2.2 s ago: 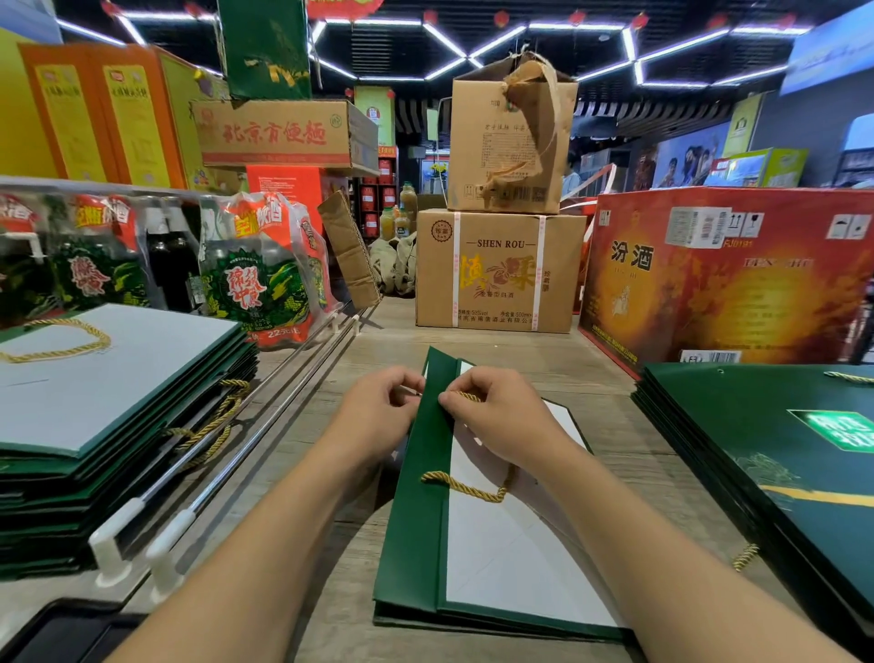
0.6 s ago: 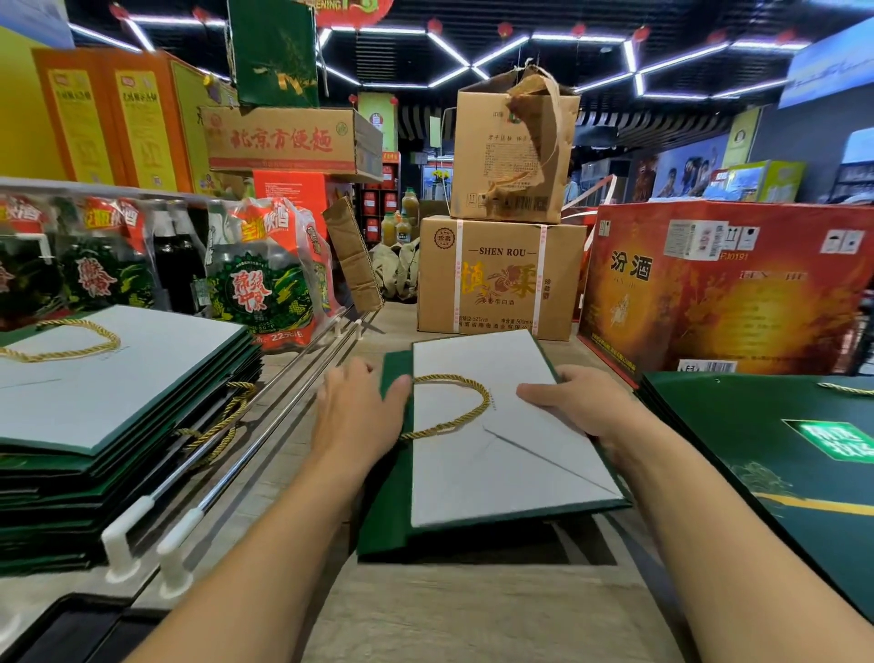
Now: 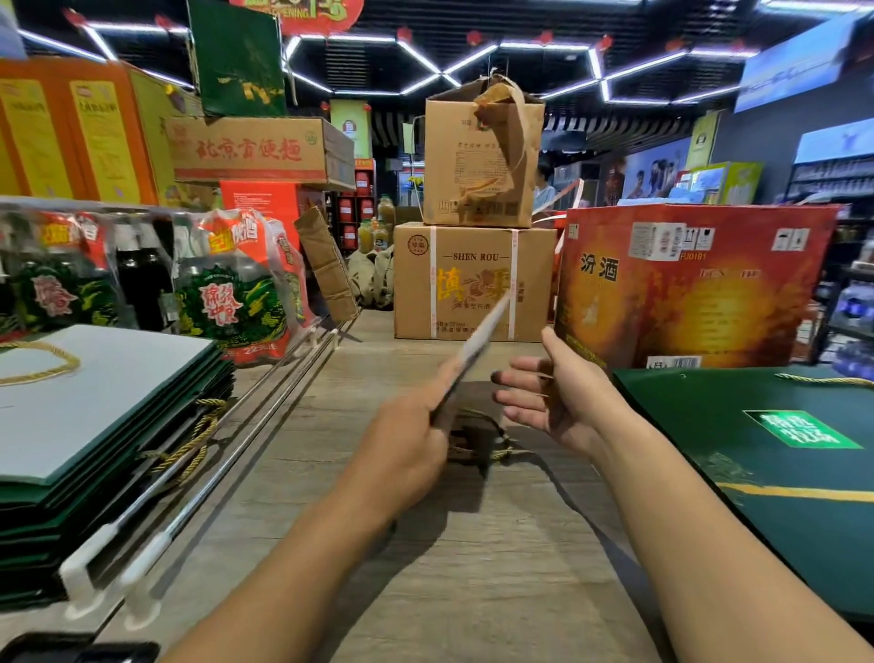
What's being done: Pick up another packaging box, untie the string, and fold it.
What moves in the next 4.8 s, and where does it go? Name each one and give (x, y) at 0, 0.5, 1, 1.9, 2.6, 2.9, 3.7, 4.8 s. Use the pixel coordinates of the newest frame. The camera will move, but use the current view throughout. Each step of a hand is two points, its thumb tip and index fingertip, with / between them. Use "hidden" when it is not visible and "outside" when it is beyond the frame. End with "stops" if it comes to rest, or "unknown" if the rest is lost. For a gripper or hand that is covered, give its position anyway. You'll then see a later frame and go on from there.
green paper gift bag with gold rope handles: (457, 390) (432, 376) (463, 458) (464, 458) (458, 407) (416, 390) (119, 372) (82, 384)
left hand: (447, 400)/(471, 368) (416, 359)/(428, 356) (399, 449)/(374, 426) (436, 447)/(411, 427) (425, 425)/(376, 413) (358, 420)/(302, 378) outside (272, 420)/(251, 395)
right hand: (536, 332)/(512, 367) (488, 401)/(487, 402) (500, 426)/(524, 428) (522, 437)/(546, 463) (522, 403)/(523, 401) (461, 396)/(466, 400) (57, 377)/(109, 395) (322, 431)/(363, 392)

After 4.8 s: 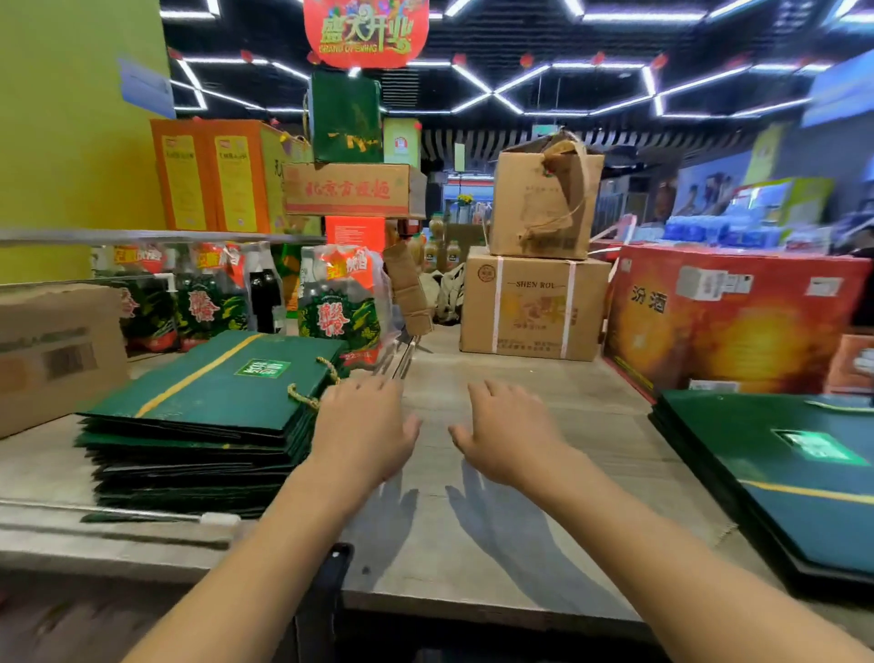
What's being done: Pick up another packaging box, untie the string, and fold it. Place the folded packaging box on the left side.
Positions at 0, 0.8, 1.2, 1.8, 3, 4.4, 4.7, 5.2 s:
green paper gift bag with gold rope handles: (799, 465) (799, 465) (822, 483) (768, 450) (533, 457) (486, 465) stops
left hand: (420, 409)/(399, 392) (792, 478)/(726, 468) (805, 488)/(722, 468) (712, 439)/(692, 453) (534, 391)/(501, 373) (609, 428)/(591, 421) (597, 431)/(595, 434) (554, 377)/(576, 407)
right hand: (448, 420)/(470, 394) outside outside outside (651, 454)/(666, 465) (608, 397)/(588, 401) (607, 385)/(596, 397) (562, 395)/(550, 407)

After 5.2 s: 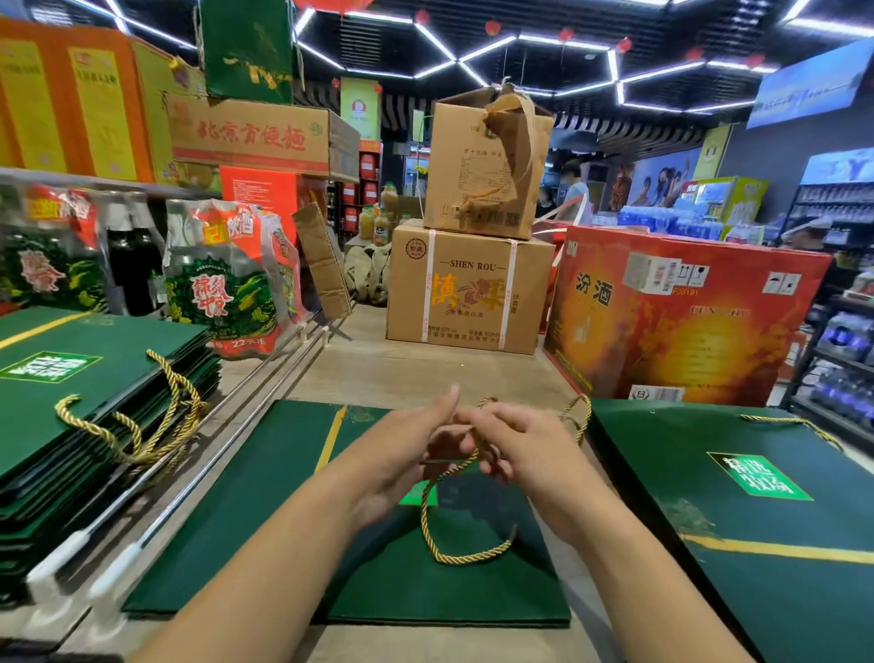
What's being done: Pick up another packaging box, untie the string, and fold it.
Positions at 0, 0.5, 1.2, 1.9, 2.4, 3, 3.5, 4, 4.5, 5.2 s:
green paper gift bag with gold rope handles: (362, 506) (362, 506) (362, 506) (362, 506) (367, 510) (385, 499) (381, 493) (378, 489) (380, 493) (410, 499)
left hand: (461, 390)/(489, 429) (452, 431)/(459, 419) (467, 439)/(468, 446) (444, 451)/(447, 456) (447, 455)/(448, 460) (475, 397)/(482, 401) (490, 394)/(497, 397) (486, 395)/(491, 397) (489, 400)/(493, 397) (472, 436)/(457, 459)
right hand: (471, 413)/(454, 430) (502, 429)/(510, 440) (484, 447)/(481, 439) (512, 441)/(512, 448) (511, 434)/(512, 442) (501, 411)/(501, 428) (498, 402)/(500, 411) (510, 410)/(486, 392) (501, 406)/(485, 393) (512, 408)/(504, 418)

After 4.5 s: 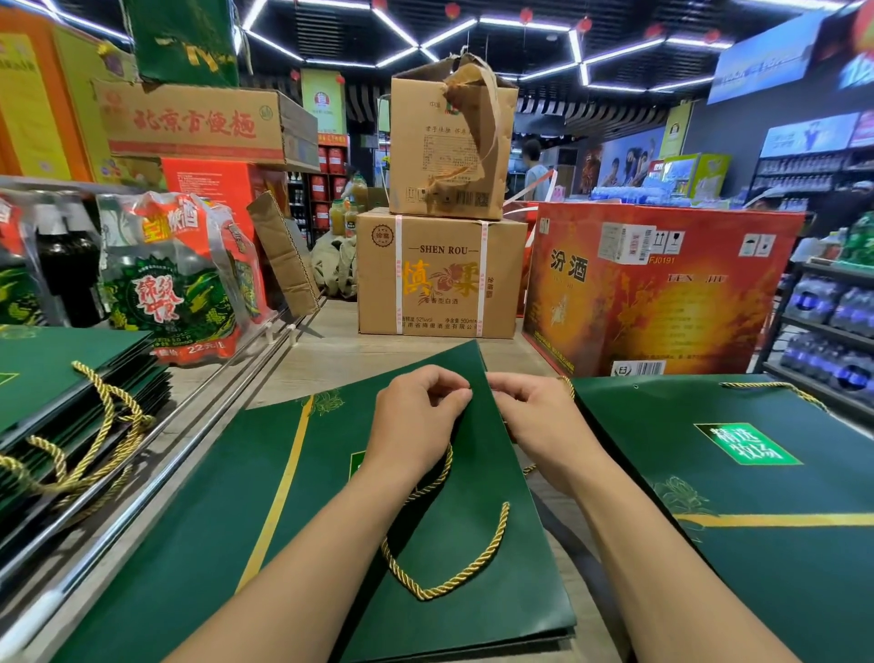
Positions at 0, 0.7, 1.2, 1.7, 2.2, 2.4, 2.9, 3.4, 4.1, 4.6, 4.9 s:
green paper gift bag with gold rope handles: (348, 499) (384, 502) (385, 486) (399, 466) (385, 412) (388, 347) (398, 461) (401, 534) stops
left hand: (465, 388)/(469, 384) (448, 427)/(434, 453) (412, 393)/(395, 423) (303, 404)/(257, 410) (238, 360)/(213, 331) (195, 293)/(189, 311) (169, 355)/(216, 426) (318, 543)/(281, 522) (465, 431)/(470, 459) (478, 469)/(486, 467) (456, 412)/(465, 439)
right hand: (478, 393)/(460, 381) (490, 394)/(483, 405) (509, 385)/(517, 408) (513, 369)/(528, 366) (540, 337)/(542, 342) (570, 296)/(571, 296) (614, 368)/(577, 420) (497, 535)/(518, 506) (477, 460)/(483, 479) (489, 417)/(484, 427) (451, 451)/(449, 458)

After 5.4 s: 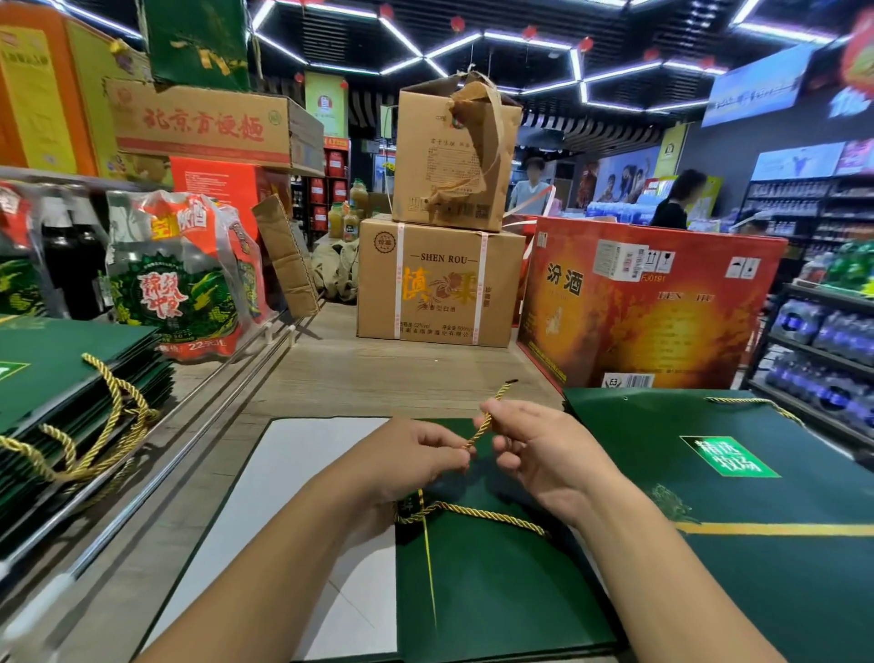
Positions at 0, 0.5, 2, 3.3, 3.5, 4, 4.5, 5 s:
green paper gift bag with gold rope handles: (396, 533) (396, 533) (396, 533) (377, 528) (379, 523) (376, 523) (379, 517) (383, 528)
left hand: (469, 454)/(478, 458) (465, 403)/(480, 407) (462, 422)/(467, 423) (497, 411)/(498, 420) (498, 408)/(498, 414) (500, 402)/(499, 404) (500, 392)/(501, 390) (496, 403)/(499, 390)
right hand: (482, 411)/(478, 416) (454, 443)/(457, 455) (483, 417)/(475, 413) (508, 432)/(506, 447) (509, 427)/(508, 441) (510, 417)/(500, 423) (502, 410)/(499, 402) (501, 412)/(508, 417)

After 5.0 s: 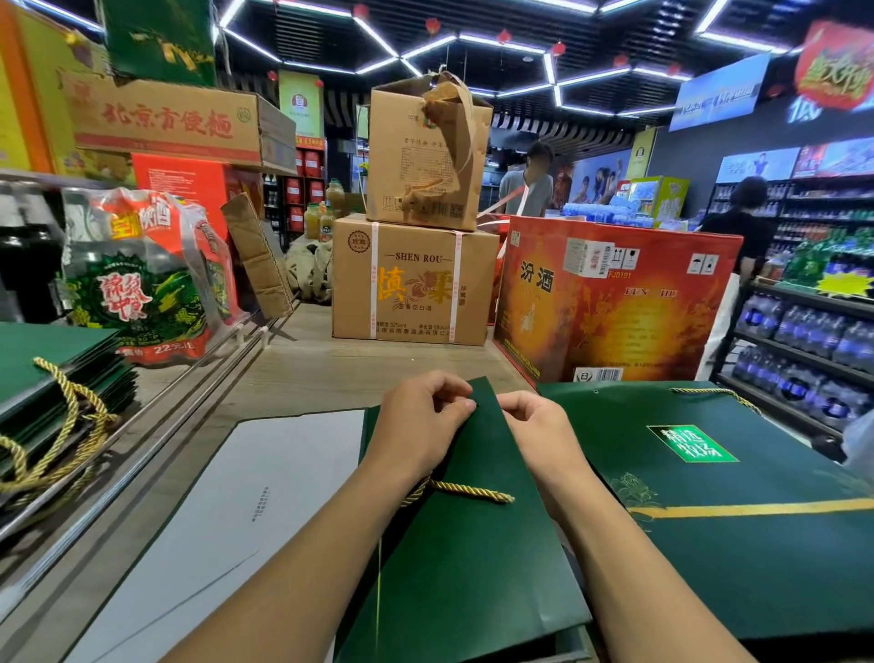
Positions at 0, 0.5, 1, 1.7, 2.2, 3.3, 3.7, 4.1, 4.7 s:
green paper gift bag with gold rope handles: (355, 526) (350, 530) (348, 533) (379, 510) (374, 510) (380, 513) (376, 506) (396, 391) (376, 365)
left hand: (468, 398)/(471, 386) (470, 392)/(469, 396) (460, 405)/(456, 418) (416, 418)/(391, 430) (346, 486)/(302, 439) (272, 562)/(179, 554) (255, 550)/(170, 537) (276, 446)/(227, 412) (309, 390)/(276, 383)
right hand: (472, 407)/(479, 412) (469, 415)/(467, 414) (481, 427)/(480, 449) (503, 411)/(494, 428) (442, 440)/(480, 418) (492, 547)/(541, 518) (490, 512)/(518, 497) (498, 423)/(516, 407) (442, 378)/(465, 382)

